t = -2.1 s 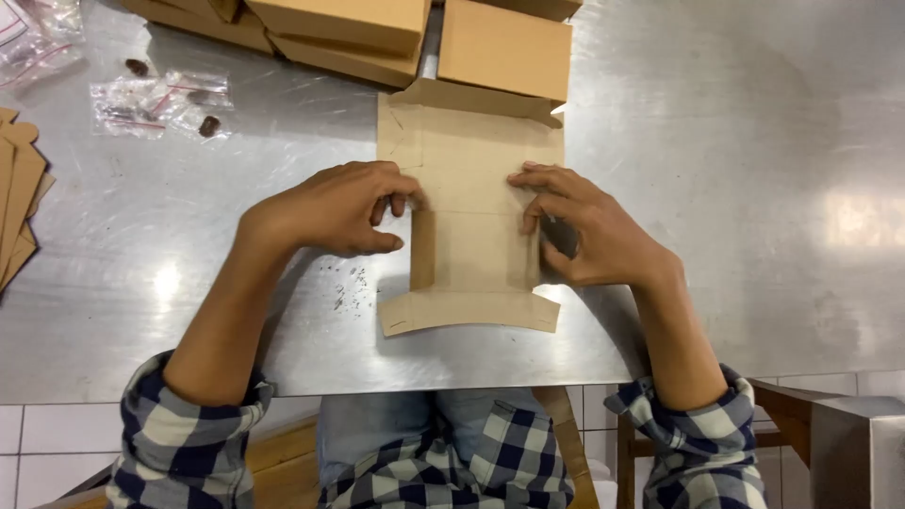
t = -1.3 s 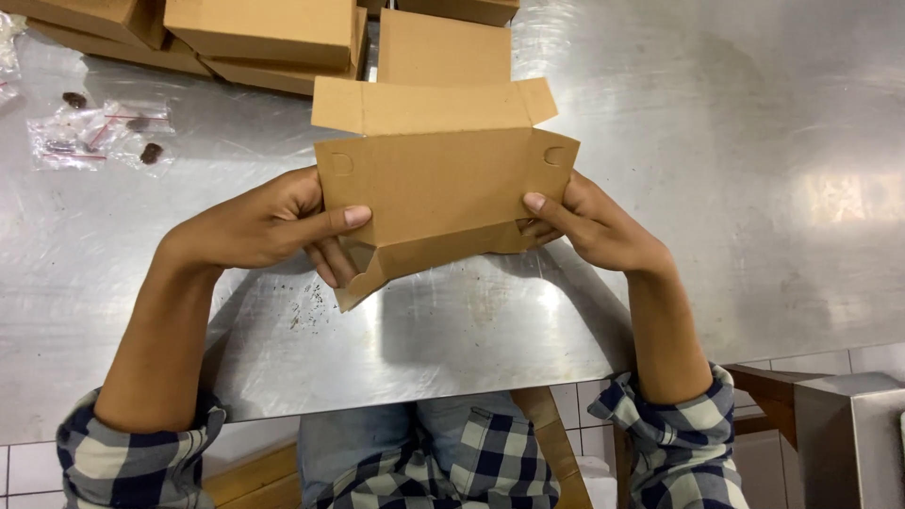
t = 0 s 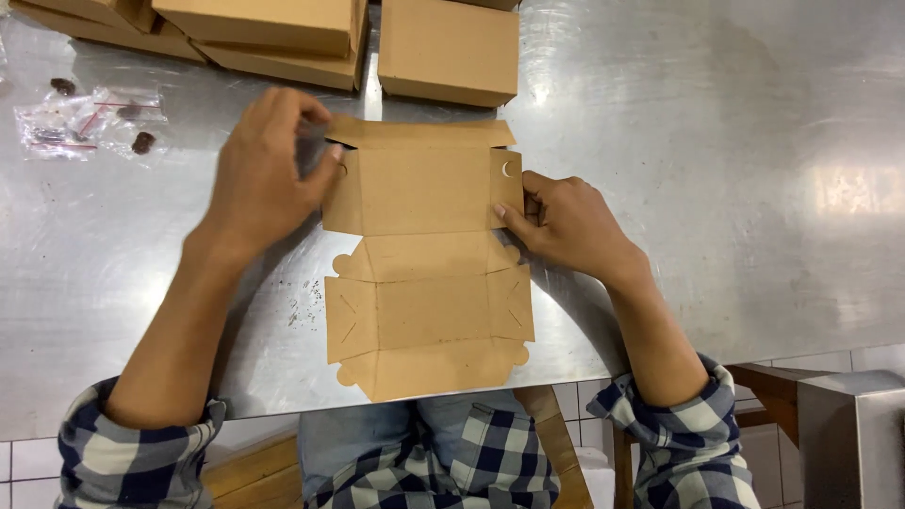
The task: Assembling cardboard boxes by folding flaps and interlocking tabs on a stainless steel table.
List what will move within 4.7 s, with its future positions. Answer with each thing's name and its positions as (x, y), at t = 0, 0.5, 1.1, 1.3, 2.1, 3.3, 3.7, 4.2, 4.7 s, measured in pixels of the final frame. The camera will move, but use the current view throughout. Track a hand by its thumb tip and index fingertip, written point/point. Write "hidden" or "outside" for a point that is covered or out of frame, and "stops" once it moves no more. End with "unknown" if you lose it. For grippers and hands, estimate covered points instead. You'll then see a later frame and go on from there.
flat brown cardboard box blank: (428, 259) (416, 286) (414, 287) (410, 282) stops
left hand: (331, 149)/(321, 125) (437, 242)/(456, 209) (455, 269)/(447, 216) (455, 269)/(444, 219) (455, 272)/(448, 204) (443, 246)/(461, 211) (443, 246)/(460, 211) (444, 243)/(455, 209) (446, 244)/(453, 203)
right hand: (502, 208)/(530, 217) (484, 241)/(514, 243) (468, 238)/(465, 228) (465, 222)/(460, 221) (463, 220)/(470, 173) (467, 245)/(465, 176) (466, 257)/(463, 174) (468, 200)/(473, 168) (471, 185)/(476, 160)

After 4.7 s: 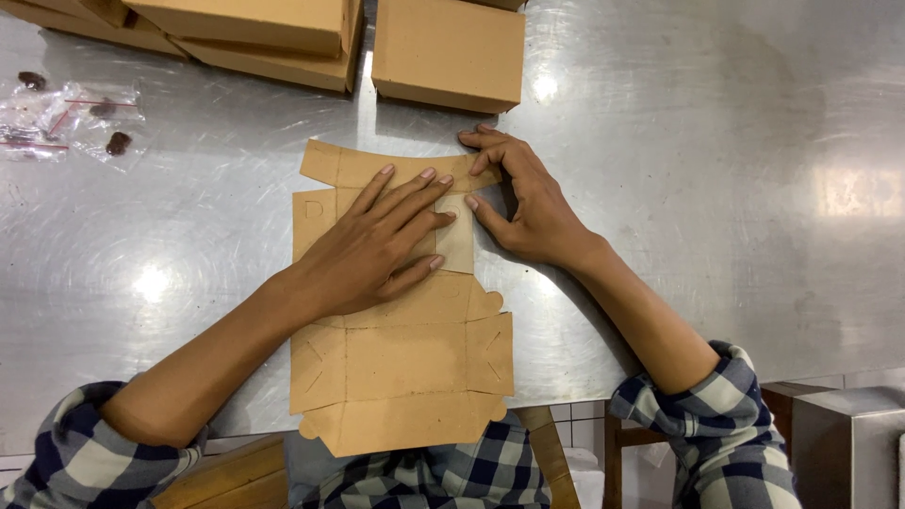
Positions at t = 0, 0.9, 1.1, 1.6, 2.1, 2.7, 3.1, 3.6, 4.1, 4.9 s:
right hand: (470, 198)/(476, 173) (462, 268)/(464, 188) (463, 229)/(471, 181) (469, 197)/(476, 174) (466, 223)/(461, 163) (462, 274)/(454, 154) (460, 241)/(458, 153) (469, 210)/(459, 151) (467, 203)/(457, 157) (462, 215)/(458, 153)

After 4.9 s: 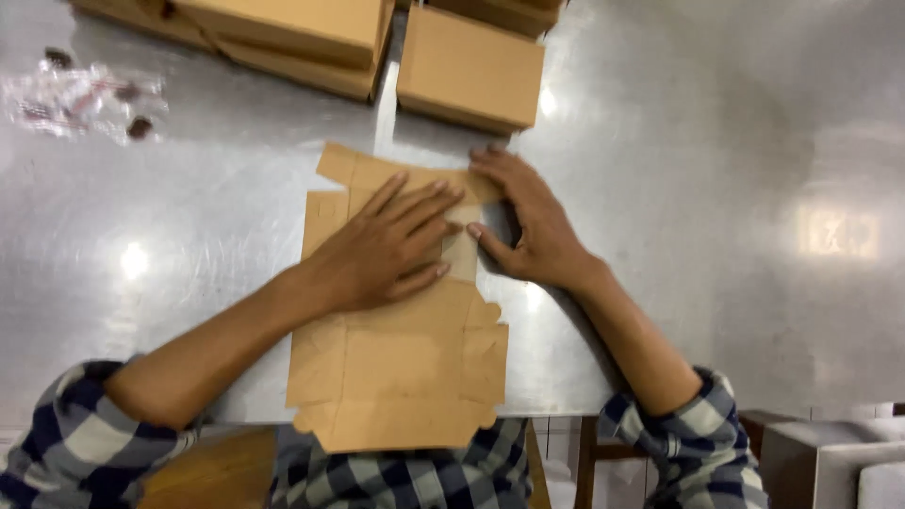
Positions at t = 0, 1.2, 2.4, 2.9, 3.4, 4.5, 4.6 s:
left hand: (448, 269)/(455, 233) (450, 268)/(458, 233) (447, 270)/(457, 234) (427, 229)/(434, 207) (316, 182)/(315, 184) (335, 215)/(358, 203) (332, 214)/(354, 196)
right hand: (470, 226)/(472, 167) (459, 274)/(465, 171) (467, 237)/(469, 168) (474, 221)/(470, 172) (466, 275)/(458, 183) (409, 263)/(372, 248) (394, 274)/(362, 263)

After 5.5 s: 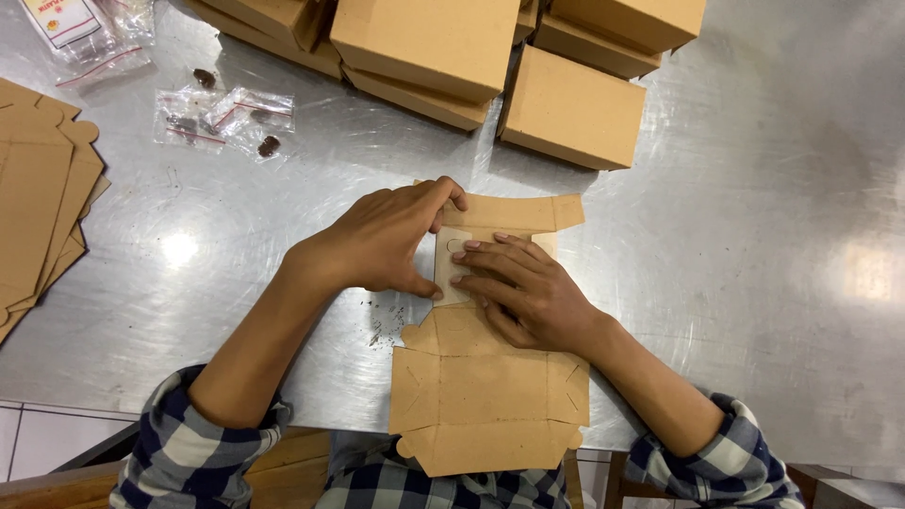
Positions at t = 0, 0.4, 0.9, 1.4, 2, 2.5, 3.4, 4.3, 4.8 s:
left hand: (430, 304)/(456, 212) (433, 283)/(454, 208) (433, 235)/(440, 209) (436, 285)/(443, 220) (435, 290)/(448, 225) (436, 259)/(445, 224) (434, 245)/(442, 216) (433, 281)/(446, 218) (431, 301)/(451, 221)

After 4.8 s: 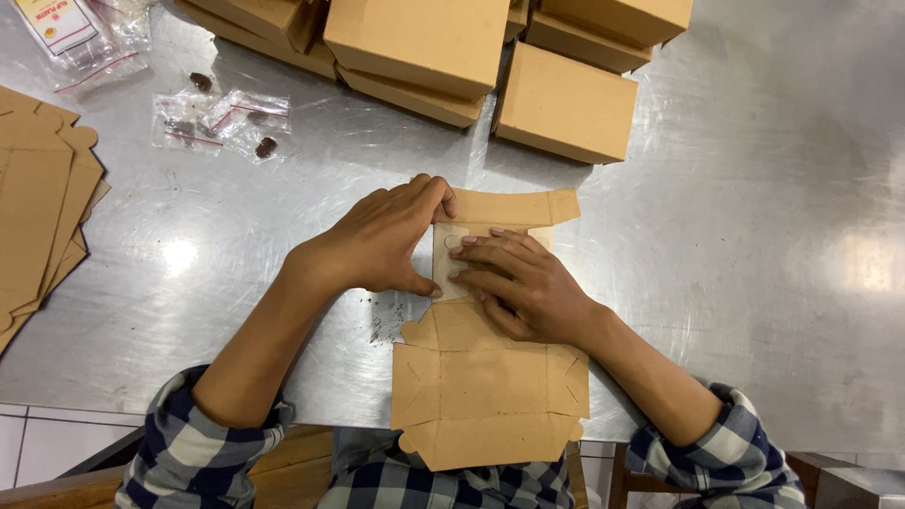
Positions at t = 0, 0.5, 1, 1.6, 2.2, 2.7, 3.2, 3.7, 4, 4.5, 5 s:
left hand: (430, 296)/(447, 217) (431, 254)/(440, 216) (429, 223)/(438, 202) (430, 258)/(439, 218) (428, 278)/(440, 222) (432, 289)/(445, 227) (431, 297)/(450, 227) (432, 262)/(442, 223) (432, 248)/(442, 222) (435, 240)/(439, 216) (433, 280)/(442, 228)

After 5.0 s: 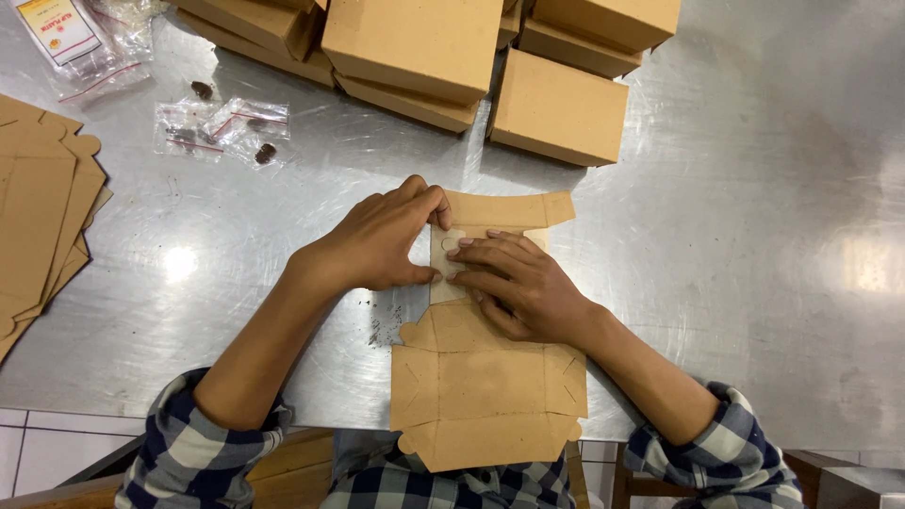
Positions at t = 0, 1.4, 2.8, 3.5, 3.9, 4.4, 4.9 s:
flat brown cardboard box blank: (488, 328) (491, 332) (497, 310) (491, 318) (484, 303) stops
left hand: (430, 283)/(438, 231) (435, 307)/(433, 271) (525, 352)/(516, 258) (497, 336)/(504, 264) (524, 281)/(515, 224) (516, 278)/(515, 223) (515, 279)/(515, 222)
right hand: (477, 289)/(453, 280) (575, 276)/(571, 236) (604, 295)/(584, 276) (544, 306)/(530, 298) (527, 297)/(519, 262) (529, 279)/(515, 249) (529, 263)/(512, 241)

